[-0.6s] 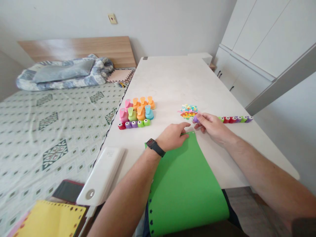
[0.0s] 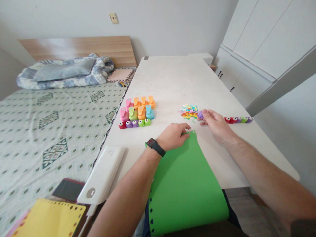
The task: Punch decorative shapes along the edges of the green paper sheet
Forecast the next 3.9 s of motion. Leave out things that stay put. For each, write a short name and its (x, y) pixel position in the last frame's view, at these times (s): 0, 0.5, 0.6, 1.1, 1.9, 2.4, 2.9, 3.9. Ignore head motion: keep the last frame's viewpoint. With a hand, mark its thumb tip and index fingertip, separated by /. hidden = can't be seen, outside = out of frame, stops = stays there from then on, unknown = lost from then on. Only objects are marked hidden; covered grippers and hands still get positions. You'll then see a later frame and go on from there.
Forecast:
small purple craft punch: (200, 115) (201, 115) (198, 118) (199, 116) (202, 113) (201, 112) (203, 111) (204, 109)
right hand: (204, 110)/(199, 115) (202, 110)/(198, 116) (200, 111)/(196, 118) (201, 111)/(198, 116) (205, 108)/(200, 113) (205, 106)/(200, 113) (207, 105)/(202, 113) (210, 103)/(201, 110)

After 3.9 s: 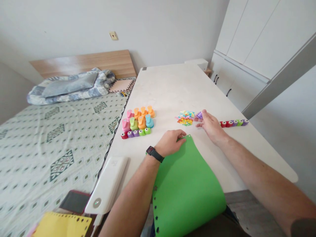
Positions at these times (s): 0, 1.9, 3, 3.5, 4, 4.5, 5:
small purple craft punch: (199, 116) (153, 130) stops
right hand: (203, 111)/(197, 117) (153, 132)/(154, 129) (153, 132)/(154, 129) (153, 132)/(153, 130) (152, 133)/(153, 129) (179, 123)/(180, 118) (217, 125)/(217, 123)

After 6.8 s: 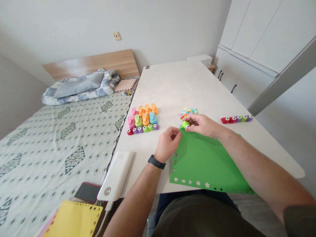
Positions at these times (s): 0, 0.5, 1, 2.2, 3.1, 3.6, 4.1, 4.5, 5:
right hand: (186, 130)/(182, 123) (186, 135)/(181, 125) (185, 133)/(181, 125) (185, 134)/(181, 127) (185, 134)/(182, 128) stops

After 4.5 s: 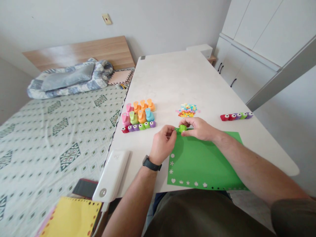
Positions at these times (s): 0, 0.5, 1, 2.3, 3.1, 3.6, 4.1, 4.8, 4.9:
left hand: (177, 132)/(177, 131) (178, 132)/(177, 130) (177, 132)/(178, 131) (179, 133)/(178, 135) (177, 132)/(177, 135) (177, 132)/(178, 135) (178, 132)/(178, 134) (186, 136)/(180, 134) (187, 137)/(180, 134)

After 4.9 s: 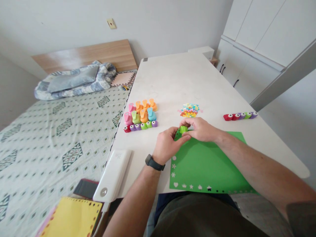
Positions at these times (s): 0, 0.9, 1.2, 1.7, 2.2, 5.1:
small lime green craft punch: (184, 130) (184, 127) (187, 117) (189, 115) (191, 114) (126, 136)
left hand: (189, 136)/(183, 134) (187, 136)/(182, 131) (182, 133)/(181, 132) stops
right hand: (184, 135)/(180, 130) (184, 133)/(181, 127) (185, 120)/(185, 119) (189, 110)/(186, 117) (190, 113)/(190, 115) (133, 126)/(136, 121)

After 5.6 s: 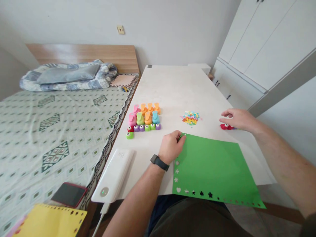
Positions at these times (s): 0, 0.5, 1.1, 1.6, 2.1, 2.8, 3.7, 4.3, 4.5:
small red craft punch: (224, 126) (223, 126) (190, 129) (191, 130) (191, 131) stops
right hand: (220, 120)/(221, 116) (223, 125)/(222, 125) (191, 132)/(190, 129) (192, 135)/(192, 129) (191, 136)/(191, 131) (190, 138)/(187, 130) (190, 140)/(188, 134) stops

